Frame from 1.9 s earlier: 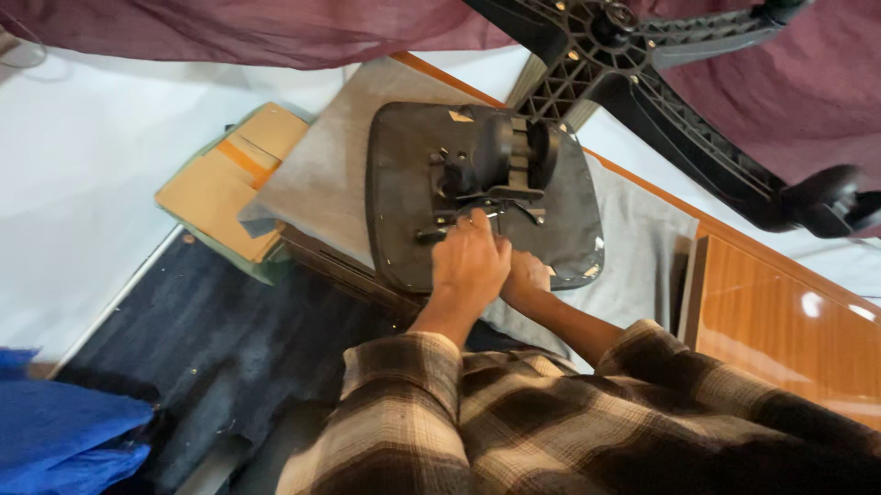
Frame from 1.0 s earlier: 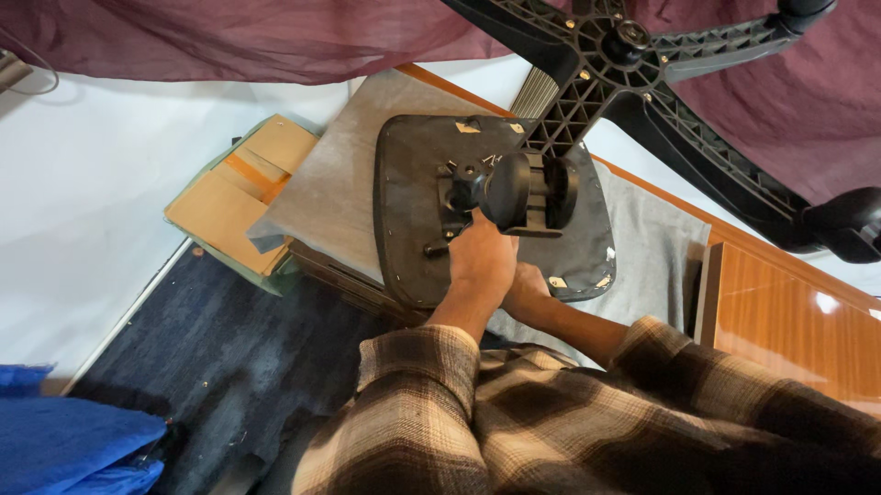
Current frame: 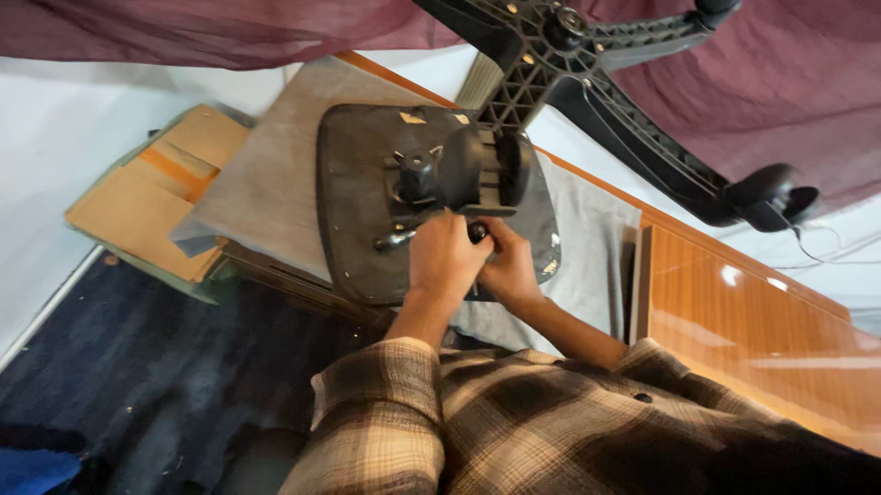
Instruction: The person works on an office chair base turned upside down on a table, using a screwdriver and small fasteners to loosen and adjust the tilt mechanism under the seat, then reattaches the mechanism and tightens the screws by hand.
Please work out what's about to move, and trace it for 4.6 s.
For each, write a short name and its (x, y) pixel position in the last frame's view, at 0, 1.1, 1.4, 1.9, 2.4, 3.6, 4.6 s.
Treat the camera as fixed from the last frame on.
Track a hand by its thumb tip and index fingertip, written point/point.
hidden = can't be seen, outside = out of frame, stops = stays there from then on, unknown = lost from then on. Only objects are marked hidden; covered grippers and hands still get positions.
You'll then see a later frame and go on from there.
black-handled screwdriver: (476, 231) (594, 234) (609, 229) (606, 232) (606, 236) (627, 243) hidden
left hand: (491, 234)/(466, 221) (574, 236)/(568, 224) (621, 231)/(604, 209) (617, 239)/(599, 227) (618, 245)/(601, 230) (641, 238)/(631, 223) (623, 226)/(607, 219)
right hand: (467, 250)/(470, 216) (592, 232)/(610, 215) (598, 235)/(608, 216) (600, 242)/(606, 222) stops

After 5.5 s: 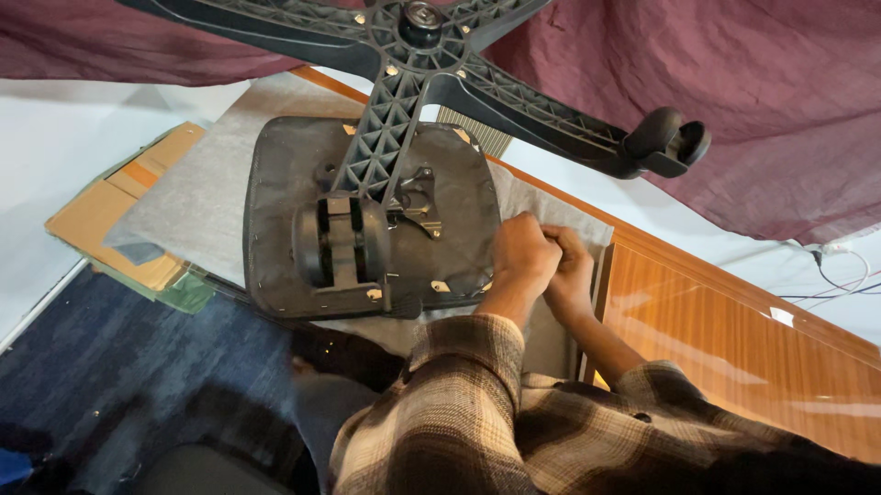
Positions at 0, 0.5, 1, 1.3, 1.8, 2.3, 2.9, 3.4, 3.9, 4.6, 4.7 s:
left hand: (551, 234)/(539, 226) (551, 242)/(547, 226) (541, 238)/(531, 225) (558, 241)/(548, 224) (564, 246)/(551, 218) (558, 245)/(535, 218) (551, 236)/(534, 218) (544, 245)/(533, 230) (551, 253)/(539, 231) (556, 248)/(542, 238) (560, 247)/(550, 231)

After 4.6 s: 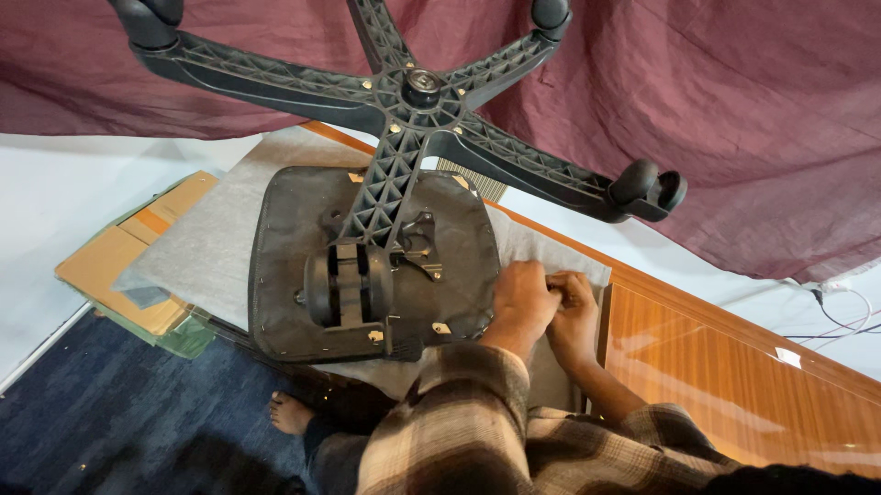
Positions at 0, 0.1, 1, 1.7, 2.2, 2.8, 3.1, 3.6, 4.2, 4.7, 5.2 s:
black-handled screwdriver: (556, 290) (559, 288) (545, 274) (545, 294) (553, 289) (543, 282) (545, 279) (539, 281) (544, 284) hidden hidden
left hand: (554, 291)/(540, 281) (557, 290)/(548, 274) (546, 272)/(541, 246) (542, 292)/(529, 271) (544, 285)/(535, 270) (542, 279)/(530, 262) (545, 280)/(533, 262) (537, 275)/(527, 260) (542, 284)/(529, 269) (550, 286)/(540, 265) (553, 288)/(546, 268)

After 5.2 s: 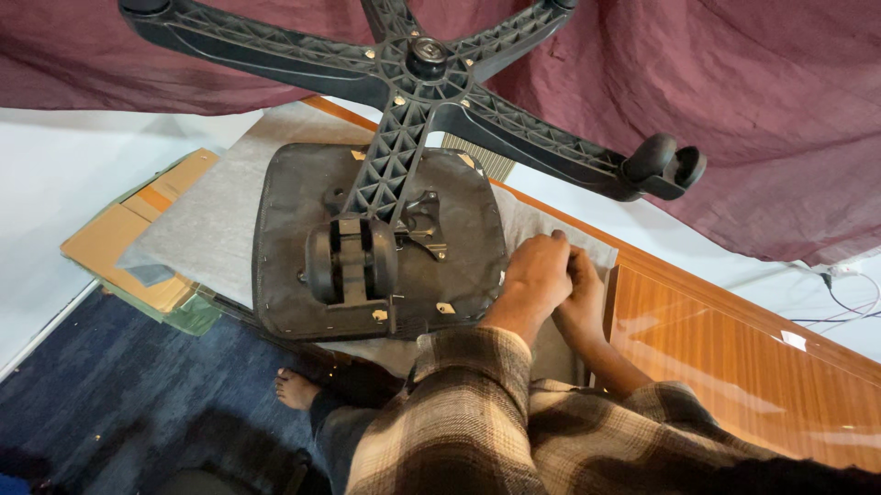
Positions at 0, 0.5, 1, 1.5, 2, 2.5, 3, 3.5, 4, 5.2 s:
left hand: (564, 268)/(557, 248) (559, 255)/(551, 245) (551, 253)/(547, 243) (549, 256)/(536, 244) (553, 259)/(537, 238) (562, 257)/(543, 232) (562, 257)/(545, 246) (555, 259)/(538, 247) (543, 240)/(530, 238) (573, 246)/(571, 234)
right hand: (543, 274)/(555, 247) (533, 278)/(545, 256) (536, 271)/(546, 252) (533, 269)/(541, 250) (537, 272)/(545, 253) (542, 270)/(553, 250) (542, 271)/(549, 253) (532, 274)/(541, 254) (576, 253)/(560, 254) (583, 297)/(568, 284)

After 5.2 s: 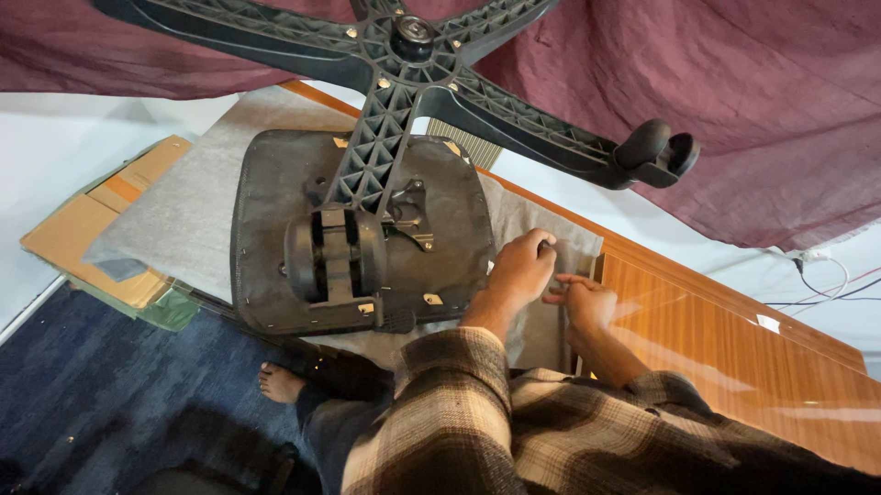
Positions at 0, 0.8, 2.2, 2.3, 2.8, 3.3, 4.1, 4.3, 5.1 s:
left hand: (563, 235)/(561, 223) (571, 244)/(552, 241) (547, 245)/(531, 234) (541, 245)/(527, 234) (555, 241)/(532, 239) (537, 235)/(536, 232) (518, 239)/(511, 245) (519, 244)/(518, 247) (546, 244)/(531, 227)
right hand: (571, 286)/(556, 273) (568, 273)/(582, 264) (533, 259)/(538, 239) (528, 261)/(534, 241) (537, 254)/(542, 238) (543, 253)/(553, 246) (541, 250)/(546, 238) (532, 258)/(541, 246) (535, 265)/(541, 242)

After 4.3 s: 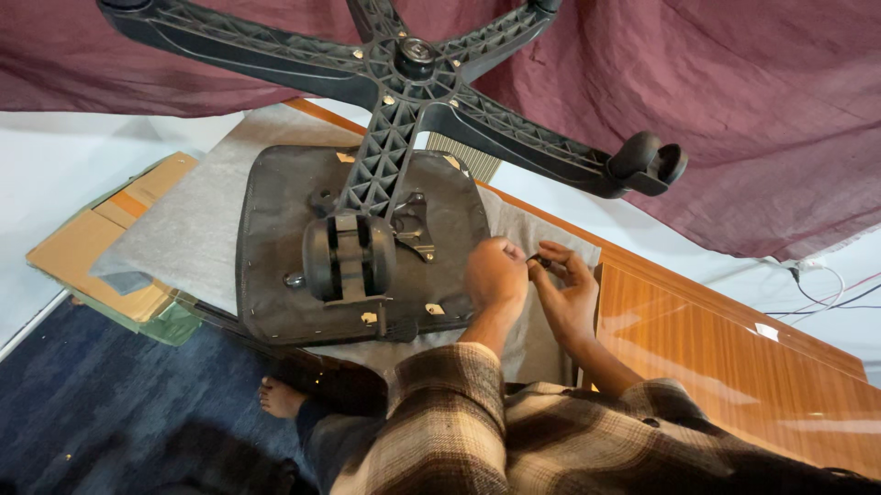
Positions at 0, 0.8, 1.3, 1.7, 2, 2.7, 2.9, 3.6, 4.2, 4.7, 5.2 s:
left hand: (521, 252)/(520, 255) (547, 251)/(532, 235) (549, 253)/(535, 241) (548, 252)/(536, 241) (549, 259)/(536, 243) (552, 262)/(531, 248) (550, 255)/(534, 235) (549, 254)/(528, 237) (544, 241)/(529, 229) (546, 242)/(539, 233) (539, 235)/(525, 240)
right hand: (534, 265)/(542, 254) (537, 272)/(542, 250) (528, 272)/(536, 253) (531, 270)/(540, 250) (533, 268)/(543, 249) (532, 270)/(539, 252) (533, 271)/(539, 252) (529, 259)/(535, 245) (532, 260)/(540, 243) (530, 265)/(539, 245) (514, 270)/(536, 224)

